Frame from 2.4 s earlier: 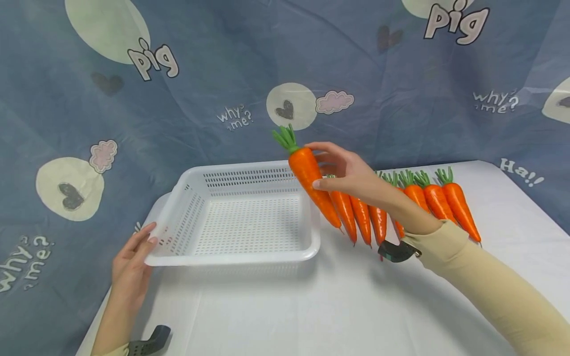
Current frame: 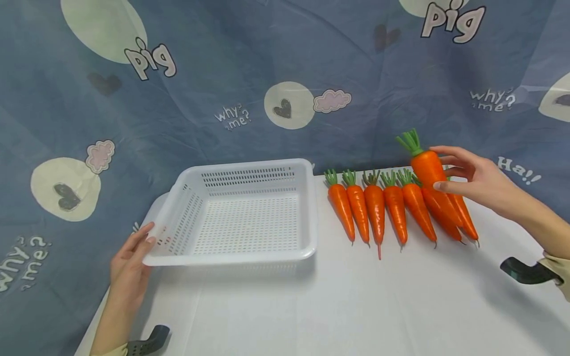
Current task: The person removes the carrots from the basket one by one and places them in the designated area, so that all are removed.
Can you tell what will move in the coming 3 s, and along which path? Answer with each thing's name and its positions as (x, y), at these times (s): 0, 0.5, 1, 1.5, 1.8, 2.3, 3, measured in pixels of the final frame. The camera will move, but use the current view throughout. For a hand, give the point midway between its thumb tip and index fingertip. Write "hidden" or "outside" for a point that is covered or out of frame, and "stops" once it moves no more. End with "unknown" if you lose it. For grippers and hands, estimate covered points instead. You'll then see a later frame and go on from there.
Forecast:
orange carrot with green top: (435, 181) (461, 180) (478, 183) (486, 192) (486, 196) (480, 201) (479, 204)
right hand: (422, 169) (446, 167) (463, 170) (472, 180) (470, 186) (465, 192) (466, 194)

